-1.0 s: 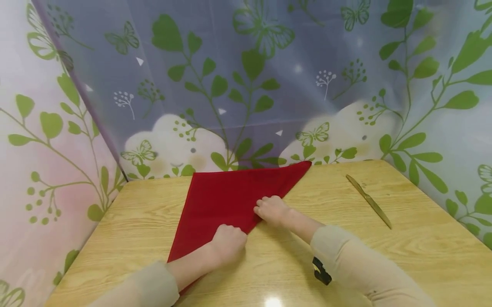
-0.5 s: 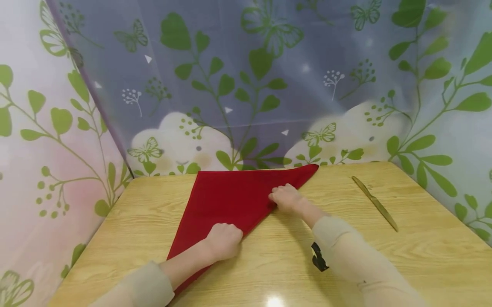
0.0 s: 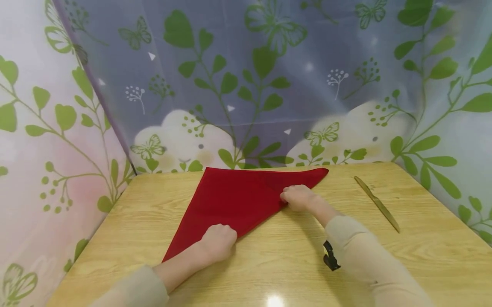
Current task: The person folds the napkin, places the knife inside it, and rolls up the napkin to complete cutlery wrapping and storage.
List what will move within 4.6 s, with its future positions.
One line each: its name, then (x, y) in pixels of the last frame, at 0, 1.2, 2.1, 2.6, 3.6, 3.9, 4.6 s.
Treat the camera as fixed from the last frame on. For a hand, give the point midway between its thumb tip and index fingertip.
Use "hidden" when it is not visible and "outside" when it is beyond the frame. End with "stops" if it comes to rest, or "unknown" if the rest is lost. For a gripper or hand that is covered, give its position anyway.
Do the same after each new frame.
red cloth napkin: (234, 201) (255, 209) (266, 215) (266, 215) (266, 217) stops
left hand: (228, 239) (224, 239) (212, 243) (190, 246) (163, 249) (163, 249) (167, 252)
right hand: (289, 200) (314, 221) (330, 236) (344, 233) (381, 229) (387, 227) (389, 229)

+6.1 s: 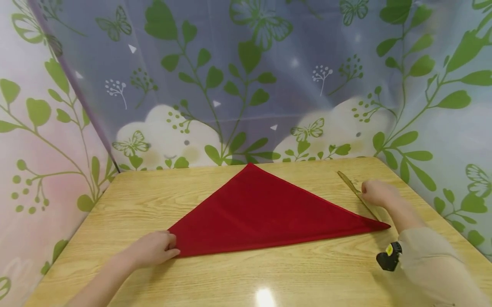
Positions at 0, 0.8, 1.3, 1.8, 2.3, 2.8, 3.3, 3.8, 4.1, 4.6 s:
gold table knife: hidden (360, 193) (362, 195) (363, 193) (343, 185) (311, 190) (287, 217) (282, 230) (282, 236) (280, 240)

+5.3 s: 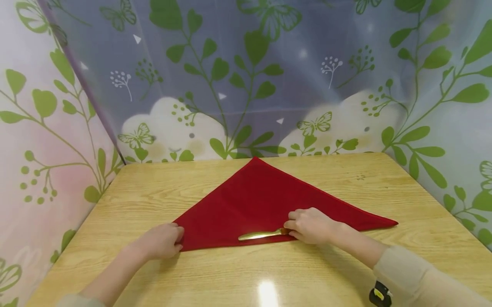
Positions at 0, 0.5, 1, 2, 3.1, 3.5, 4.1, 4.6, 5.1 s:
left hand: (182, 240) (183, 243) (166, 243) (156, 242) (149, 222) (161, 219) (208, 201) (236, 200) (248, 199)
right hand: (287, 228) (287, 227) (287, 228) (289, 228) (293, 222) (294, 217) (290, 214) (260, 203) (253, 201)

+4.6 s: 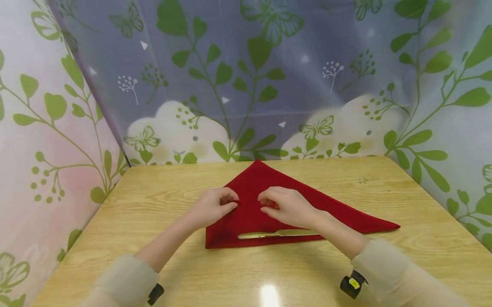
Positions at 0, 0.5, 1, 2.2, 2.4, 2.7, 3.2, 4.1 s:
red cloth napkin: (258, 212) (259, 213) (262, 211) (270, 209) stops
left hand: (239, 202) (250, 201) (247, 207) (242, 233) (243, 234) (244, 234) (244, 236) (245, 239)
right hand: (261, 205) (255, 203) (267, 197) (311, 203) (316, 210) (320, 219) (325, 228) (326, 227)

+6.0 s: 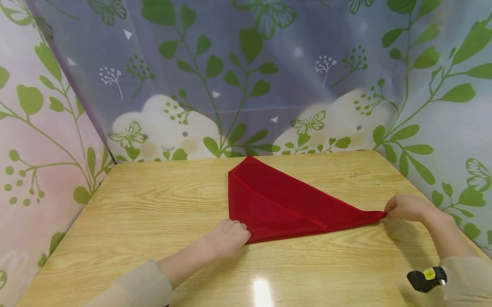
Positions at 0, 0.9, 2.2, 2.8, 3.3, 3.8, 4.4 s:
left hand: (240, 238) (240, 238) (258, 211) (269, 202) (252, 212) (239, 221) (225, 227)
right hand: (378, 213) (345, 186) (285, 197) (277, 199) (295, 217) (298, 224) (292, 227)

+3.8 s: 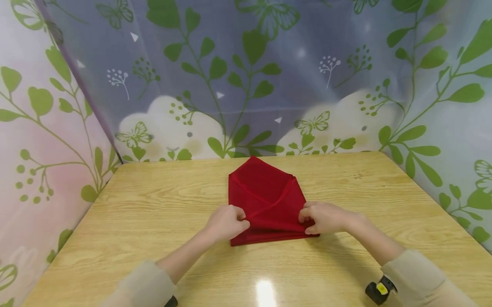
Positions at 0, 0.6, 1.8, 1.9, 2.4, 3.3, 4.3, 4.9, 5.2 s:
red cloth napkin: (268, 205) (263, 205) (261, 204) (261, 204) (261, 204) (260, 202) (259, 197) stops
left hand: (241, 221) (228, 226) (247, 235) (246, 236) (248, 235) (249, 231) (246, 224) (241, 222) (243, 219)
right hand: (301, 224) (294, 228) (285, 233) (285, 234) (288, 232) (286, 227) (284, 220) stops

